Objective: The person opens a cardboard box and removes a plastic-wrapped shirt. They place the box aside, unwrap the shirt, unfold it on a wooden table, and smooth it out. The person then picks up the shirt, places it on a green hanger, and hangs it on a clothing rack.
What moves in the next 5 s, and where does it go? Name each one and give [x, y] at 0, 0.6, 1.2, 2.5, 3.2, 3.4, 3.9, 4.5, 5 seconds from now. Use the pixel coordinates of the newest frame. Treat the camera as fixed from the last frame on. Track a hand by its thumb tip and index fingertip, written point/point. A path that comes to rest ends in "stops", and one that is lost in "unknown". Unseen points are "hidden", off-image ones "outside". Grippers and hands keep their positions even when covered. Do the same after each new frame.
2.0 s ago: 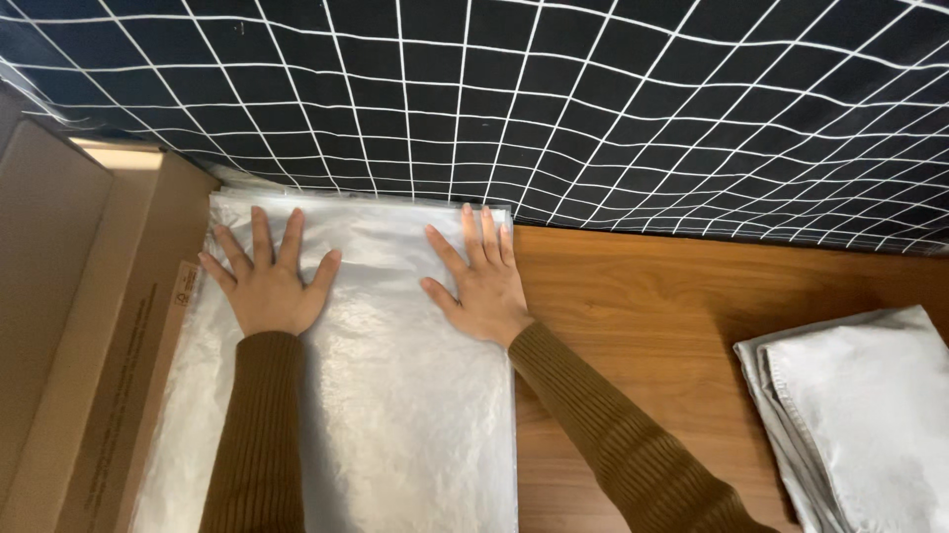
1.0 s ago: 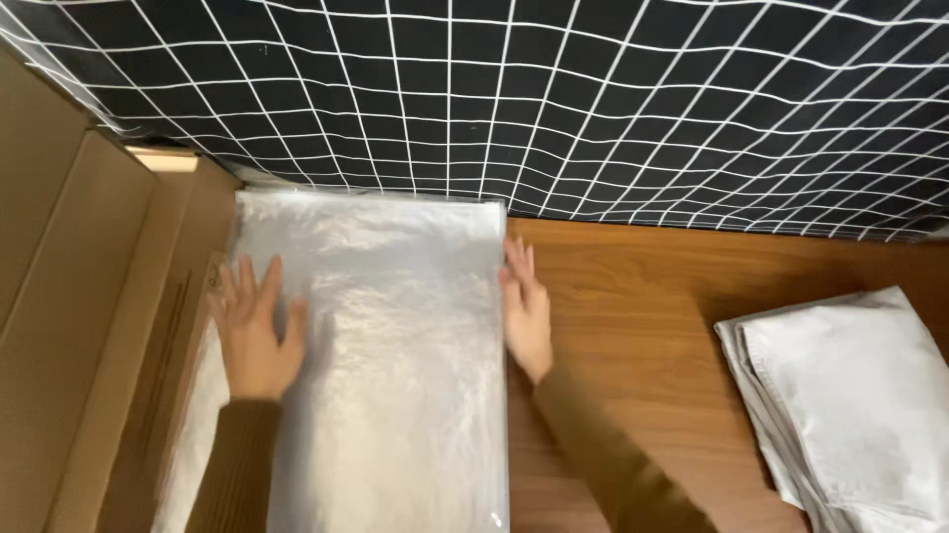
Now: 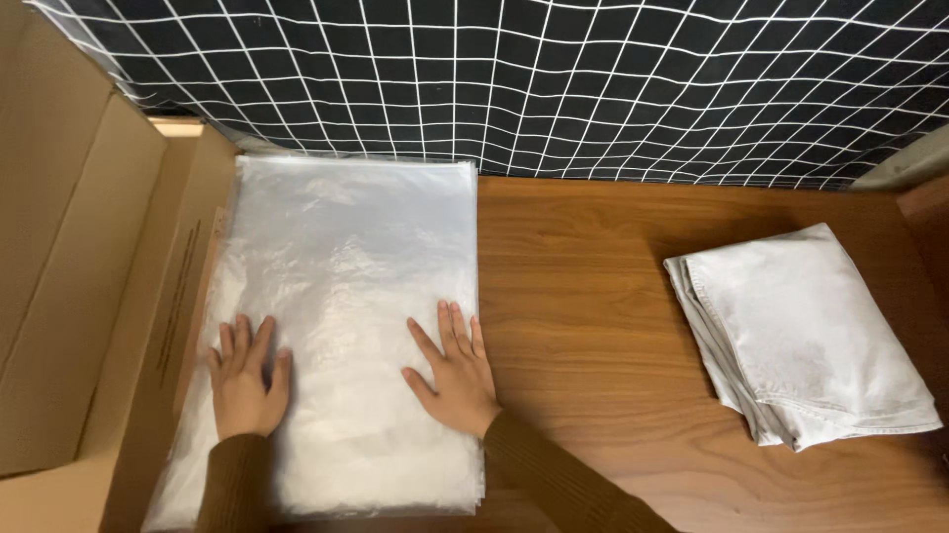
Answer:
light grey short-sleeved shirt: [793, 336] [793, 336] [793, 336] [773, 325] [620, 385] [675, 380] [664, 374] [675, 388] [680, 391]
left hand: [283, 353]/[270, 319] [316, 429]/[271, 393] [353, 420]/[302, 384] [622, 454]/[615, 405] [589, 457]/[573, 416] [616, 449]/[606, 404] [622, 450]/[615, 406] [561, 479]/[529, 472] [562, 490]/[539, 515]
right hand: [405, 368]/[410, 320] [387, 514]/[376, 442] [599, 433]/[594, 396] [778, 428]/[773, 373] [682, 452]/[654, 426] [875, 419]/[808, 380] [878, 452]/[857, 440] [921, 464]/[893, 459] [926, 435]/[895, 444]

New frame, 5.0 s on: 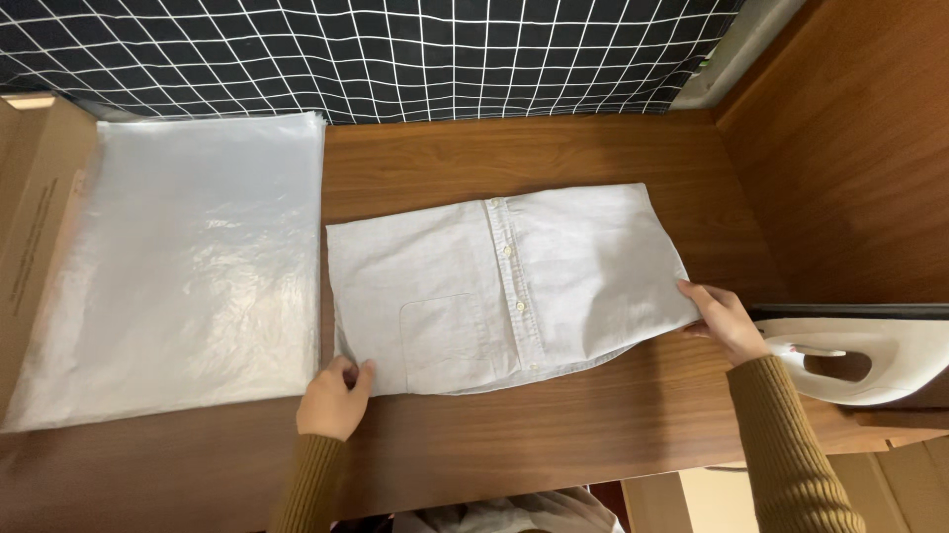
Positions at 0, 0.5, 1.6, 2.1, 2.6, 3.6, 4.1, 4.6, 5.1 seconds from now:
light grey short-sleeved shirt: [509, 287] [511, 291] [523, 365] [508, 293] [504, 297] [507, 366] [508, 385] stops
left hand: [371, 362]/[359, 389] [366, 348]/[341, 345] [327, 271]/[368, 278] [423, 209]/[422, 190] [445, 285]/[440, 248] [441, 379]/[438, 341] [428, 399]/[428, 383] [386, 356]/[380, 330] [359, 353]/[328, 351]
right hand: [680, 282]/[670, 299] [678, 274]/[671, 274] [759, 228]/[708, 237] [615, 177]/[597, 168] [566, 242]/[557, 218] [595, 315]/[593, 304] [617, 333]/[619, 346] [636, 319]/[634, 299] [653, 323]/[673, 323]

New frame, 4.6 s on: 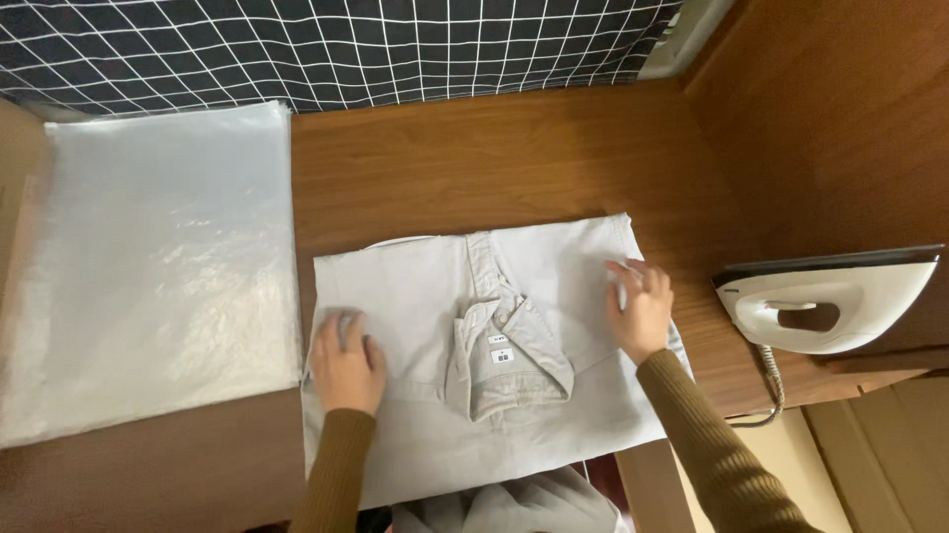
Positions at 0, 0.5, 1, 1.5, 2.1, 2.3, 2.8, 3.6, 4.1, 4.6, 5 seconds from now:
light grey short-sleeved shirt: [497, 363] [499, 363] [496, 364] [493, 320] [482, 286] [481, 300] [481, 300] [475, 309] stops
left hand: [369, 343]/[360, 317] [341, 342]/[310, 343] [345, 335]/[329, 340] [298, 203]/[341, 180] [435, 290]/[409, 245] [432, 291]/[410, 250] [421, 302]/[406, 264] [343, 260]/[336, 246] [208, 304]/[182, 297] [194, 340]/[159, 335] [272, 288]/[229, 260]
right hand: [615, 288]/[612, 268] [633, 291]/[652, 290] [633, 286]/[630, 292] [665, 159]/[628, 148] [520, 257]/[527, 214] [526, 260]/[530, 222] [527, 267]/[529, 233] [525, 267]/[525, 232] [526, 268]/[525, 233] [531, 263]/[523, 234] [572, 322]/[538, 262]

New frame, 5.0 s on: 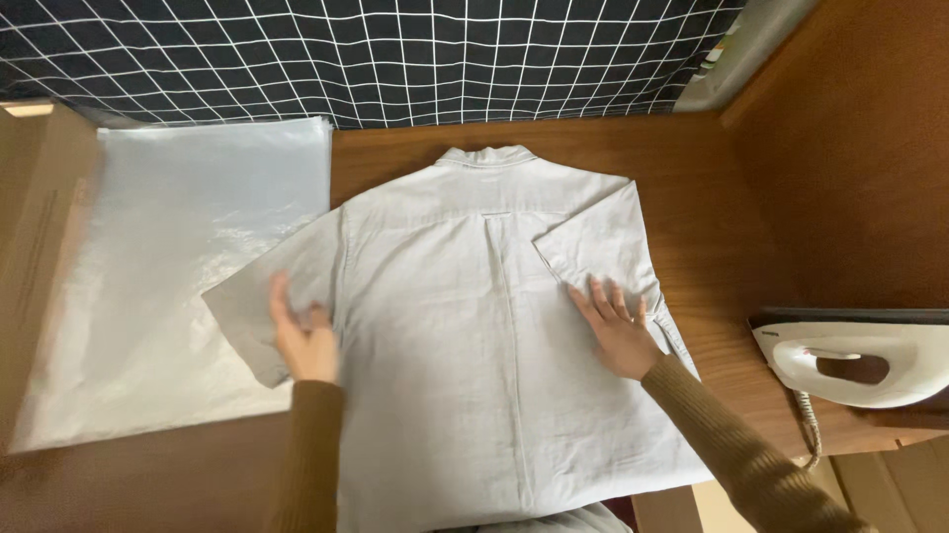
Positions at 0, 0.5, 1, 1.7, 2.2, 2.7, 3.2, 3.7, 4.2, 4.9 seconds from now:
left hand: [315, 305]/[276, 276] [449, 306]/[441, 275] [449, 318]/[442, 284] [510, 420]/[506, 380] [406, 437]/[383, 394] [501, 365]/[496, 325] [475, 355]/[462, 321] [441, 342]/[418, 306] [487, 305]/[482, 270] [457, 273]/[439, 237]
right hand: [604, 353]/[573, 291] [631, 278]/[621, 265] [698, 313]/[723, 282] [554, 409]/[549, 370] [660, 403]/[658, 363] [548, 352]/[543, 319] [570, 345]/[563, 312] [617, 319]/[623, 290] [527, 302]/[518, 270] [567, 262]/[566, 228]

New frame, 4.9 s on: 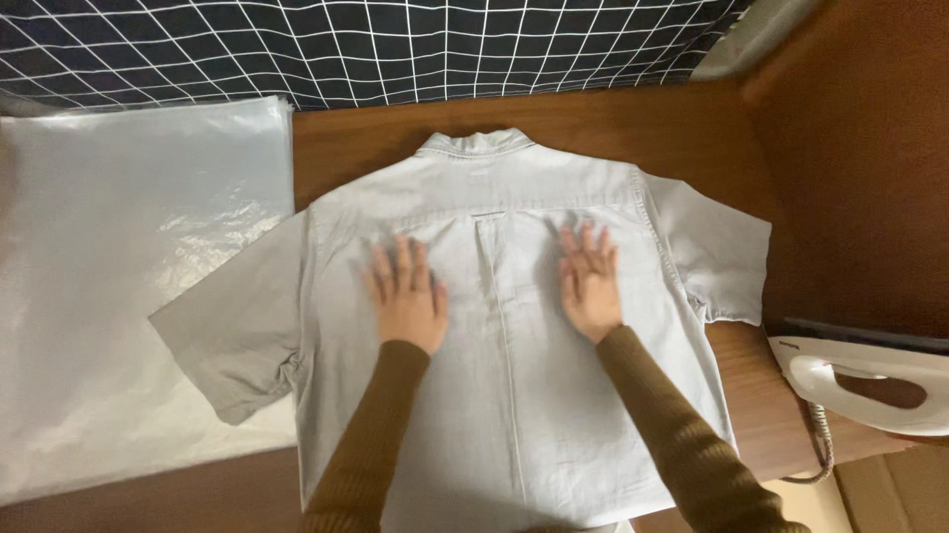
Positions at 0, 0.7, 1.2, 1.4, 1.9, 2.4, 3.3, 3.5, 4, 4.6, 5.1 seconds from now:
left hand: [440, 284]/[419, 243] [417, 280]/[408, 241] [479, 340]/[481, 301] [485, 318]/[479, 278] [468, 232]/[460, 195] [402, 220]/[385, 184] [396, 277]/[384, 240] [397, 286]/[381, 250] [458, 332]/[444, 290] [503, 407]/[490, 362] [424, 427]/[399, 381]
right hand: [564, 268]/[563, 229] [583, 249]/[582, 215] [505, 328]/[498, 291] [499, 314]/[490, 274] [489, 222]/[480, 184] [568, 195]/[565, 163] [597, 246]/[597, 213] [593, 254]/[600, 222] [584, 307]/[579, 269] [533, 388]/[531, 353] [653, 391]/[654, 354]

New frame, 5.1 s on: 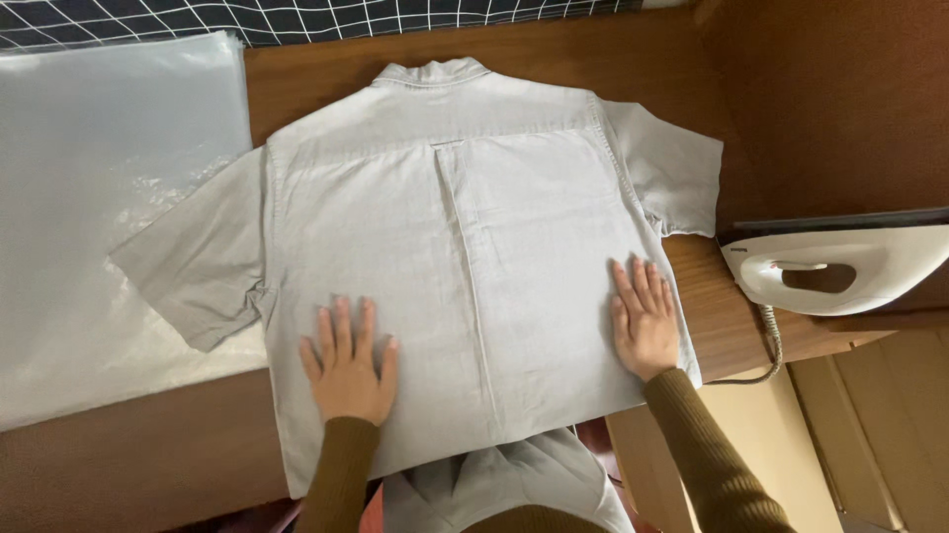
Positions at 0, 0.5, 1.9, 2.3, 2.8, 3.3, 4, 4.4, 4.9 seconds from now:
left hand: [394, 345]/[368, 304] [482, 394]/[474, 348] [459, 387]/[453, 341] [458, 340]/[453, 293] [442, 268]/[438, 229] [432, 218]/[422, 181] [416, 170]/[403, 130] [398, 134]/[381, 97] [394, 114]/[350, 81]
right hand: [614, 301]/[613, 265] [501, 369]/[491, 334] [522, 371]/[515, 324] [502, 334]/[489, 290] [485, 269]/[473, 229] [474, 212]/[466, 173] [474, 147]/[471, 109] [485, 107]/[492, 72] [491, 107]/[515, 87]

